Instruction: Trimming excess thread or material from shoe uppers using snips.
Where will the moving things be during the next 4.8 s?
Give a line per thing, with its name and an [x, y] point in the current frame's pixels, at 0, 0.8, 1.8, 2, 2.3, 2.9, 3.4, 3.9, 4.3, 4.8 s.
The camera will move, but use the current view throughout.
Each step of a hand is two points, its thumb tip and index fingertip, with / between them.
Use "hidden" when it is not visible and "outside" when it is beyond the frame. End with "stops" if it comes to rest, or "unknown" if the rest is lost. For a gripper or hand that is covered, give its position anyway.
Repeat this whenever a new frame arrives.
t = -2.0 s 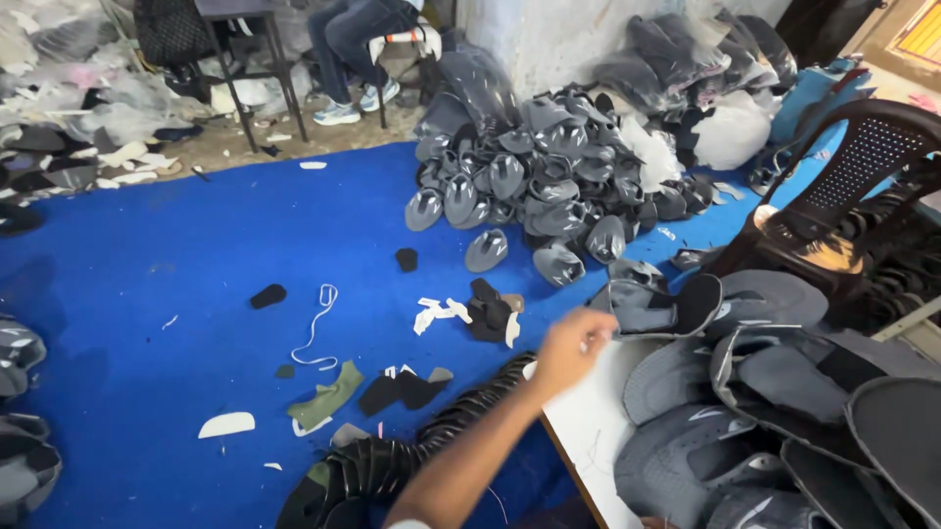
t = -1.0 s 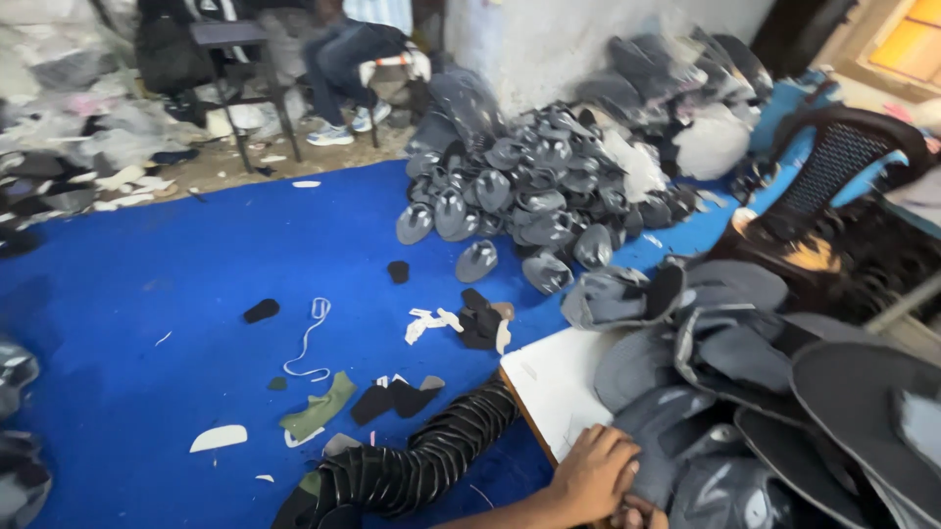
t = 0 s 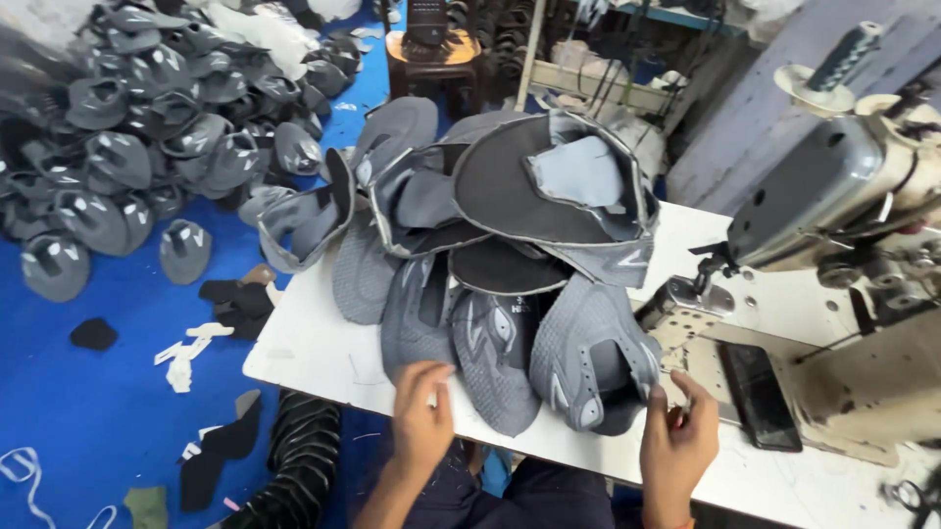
red-handled thread snips: [678, 417] [625, 389] [594, 376] [593, 378] [594, 370] [586, 383] [613, 363] [618, 359] [611, 358] [660, 383]
grey knit shoe upper: [593, 357] [604, 356] [605, 356] [604, 355] [605, 355] [597, 372] [602, 370] [602, 370] [599, 370] [612, 363]
left hand: [443, 379]/[447, 368] [570, 365]/[572, 348] [572, 355]/[573, 351] [568, 356]/[576, 351] [568, 358]/[576, 351] [607, 324]/[600, 324] [618, 323]/[620, 320] [608, 322]/[618, 327] [619, 314]/[634, 316] [580, 357]/[558, 327]
right hand: [659, 385]/[675, 376] [616, 408]/[640, 388] [592, 393]/[609, 375] [592, 397]/[605, 378] [591, 383]/[605, 370] [585, 396]/[591, 388] [611, 374]/[632, 372] [616, 365]/[626, 369] [615, 368]/[617, 370] [669, 390]/[651, 387]

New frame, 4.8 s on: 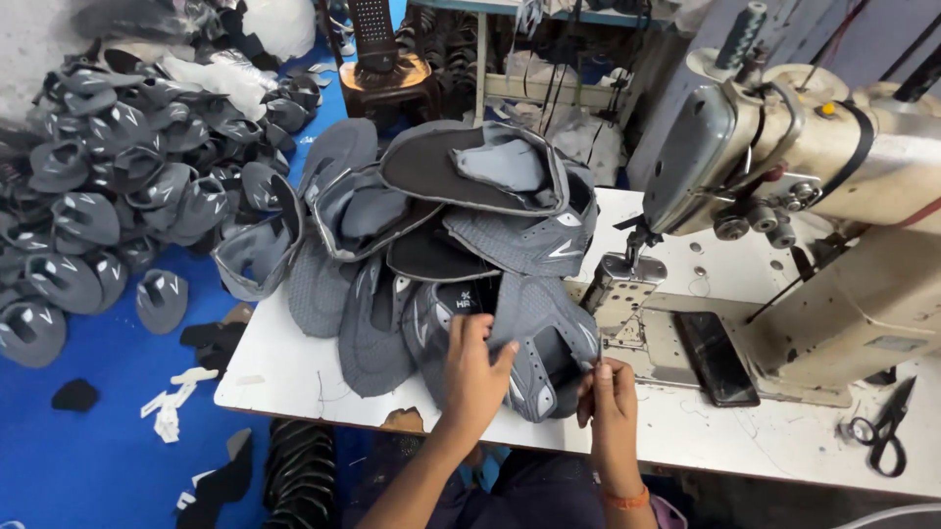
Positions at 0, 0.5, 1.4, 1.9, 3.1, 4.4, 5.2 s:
red-handled thread snips: [598, 360] [701, 408] [601, 352] [614, 348] [606, 336] [617, 434] [602, 439]
grey knit shoe upper: [544, 345] [575, 349] [589, 327] [600, 336] [609, 341] [537, 398] [543, 383]
left hand: [515, 344]/[491, 319] [603, 408]/[616, 379] [575, 333]/[581, 323] [571, 339]/[573, 344] [581, 319]/[579, 318] [488, 408]/[496, 391] [443, 374]/[447, 383]
right hand: [606, 366]/[592, 365] [713, 406]/[698, 393] [603, 370]/[622, 359] [614, 360]/[635, 369] [609, 348]/[620, 348] [576, 446]/[591, 407] [557, 438]/[579, 417]

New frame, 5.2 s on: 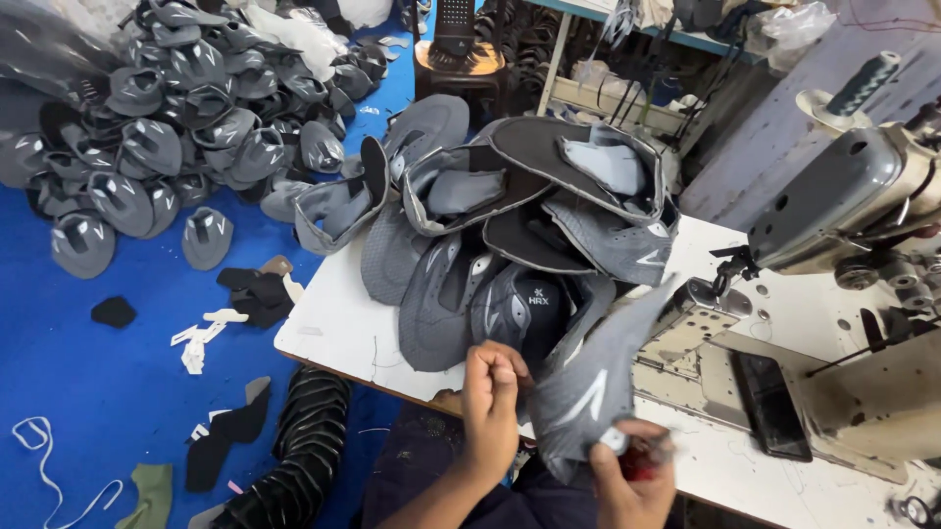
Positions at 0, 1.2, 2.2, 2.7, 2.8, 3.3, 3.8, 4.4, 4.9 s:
red-handled thread snips: [645, 456] [667, 453] hidden hidden hidden [620, 403] [609, 407] [608, 405] [576, 399]
grey knit shoe upper: [591, 389] [581, 415] [492, 363] [448, 337] [325, 123] hidden hidden hidden hidden
grey knit shoe upper: [529, 316] [529, 316] [529, 316] [529, 316] [529, 316] [529, 316] [550, 324] [538, 328] [539, 328]
left hand: [508, 362]/[509, 372] [470, 356]/[479, 376] [538, 434]/[528, 357] [369, 262]/[360, 249] [236, 136]/[209, 140] [482, 344]/[484, 333] [568, 384]/[562, 351] [559, 368]/[559, 355] [536, 375]/[545, 361]
right hand: [599, 447]/[623, 430] [652, 430]/[659, 423] unknown

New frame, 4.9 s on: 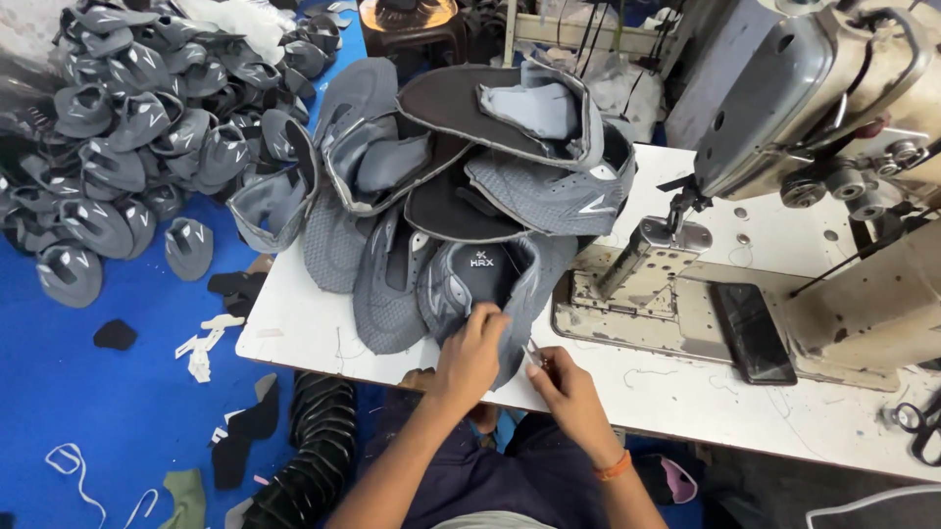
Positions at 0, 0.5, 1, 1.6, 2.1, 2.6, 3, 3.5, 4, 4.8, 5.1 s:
red-handled thread snips: [537, 357] [508, 353] [506, 353] [499, 354] [498, 341] [526, 346] [524, 343] [528, 341] [557, 339] [529, 351] [520, 351]
grey knit shoe upper: [482, 294] [479, 300] [477, 308] [471, 312] [468, 311] [471, 302] [476, 304] [464, 309] [463, 310] [479, 309] [481, 306]
left hand: [492, 339]/[499, 324] [479, 346]/[468, 323] [468, 348]/[456, 329] [467, 347]/[461, 343] [476, 352]/[459, 357] [490, 341]/[495, 319] [488, 344]/[507, 317] [497, 347]/[500, 318] [500, 342]/[501, 329] [504, 316]/[505, 318] [511, 314]/[514, 321]
right hand: [531, 368]/[537, 360] [501, 365]/[515, 343] [499, 363]/[514, 344] [495, 366]/[513, 352] [499, 356]/[513, 346] [519, 360]/[537, 353] [521, 353]/[536, 351] [529, 349]/[532, 347] [551, 346]/[552, 344] [522, 368]/[540, 355] [513, 367]/[535, 353]

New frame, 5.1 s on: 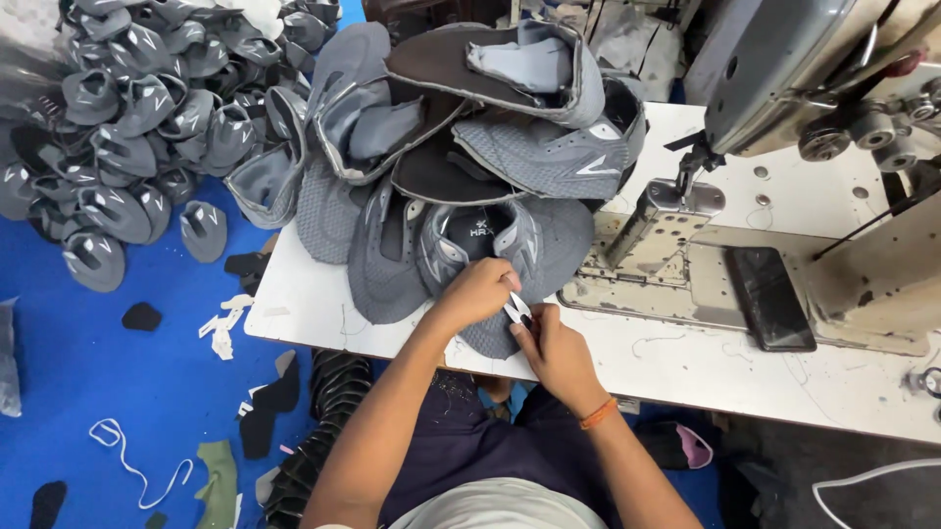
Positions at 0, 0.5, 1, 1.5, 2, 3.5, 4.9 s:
red-handled thread snips: [520, 313] [512, 311] [550, 308] [604, 384] [564, 345] [554, 359] [536, 347]
grey knit shoe upper: [478, 267] [477, 266] [481, 294] [563, 325] [567, 320] [560, 329] [556, 336]
left hand: [510, 277]/[514, 285] [506, 288]/[510, 294] [495, 345]/[478, 324] [541, 378]/[545, 360] [518, 336]/[526, 321] [507, 338]/[524, 326] [522, 324]/[522, 318]
right hand: [514, 329]/[536, 315] [511, 321]/[525, 311] [556, 313]/[554, 305] [637, 366]/[644, 349] [557, 360]/[580, 351] [553, 375]/[573, 360] [538, 360]/[552, 353]

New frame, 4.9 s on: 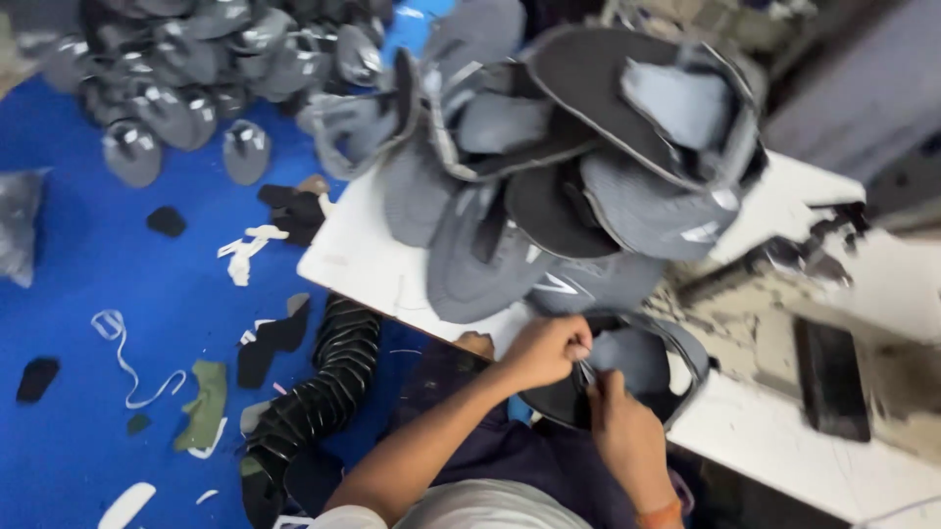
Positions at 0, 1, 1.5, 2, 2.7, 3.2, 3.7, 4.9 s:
red-handled thread snips: [590, 375] [679, 430] [764, 427] [720, 414] [707, 416] [689, 416] [672, 438] [700, 478]
grey knit shoe upper: [617, 370] [665, 386] [670, 359] [635, 375] [581, 366] [611, 375] [588, 378] [625, 387]
left hand: [584, 348]/[585, 342] [590, 411]/[600, 396] [569, 385]/[566, 356] [584, 358]/[579, 295] [580, 348]/[568, 347] [488, 299]/[487, 302] [580, 383]/[599, 367] [610, 431]/[614, 400]
right hand: [589, 388]/[604, 384] [657, 398]/[660, 387] [712, 406]/[726, 385] [689, 403]/[684, 388] [644, 390]/[665, 383] [635, 401]/[655, 378] [632, 427]/[635, 411] [661, 451]/[672, 433]

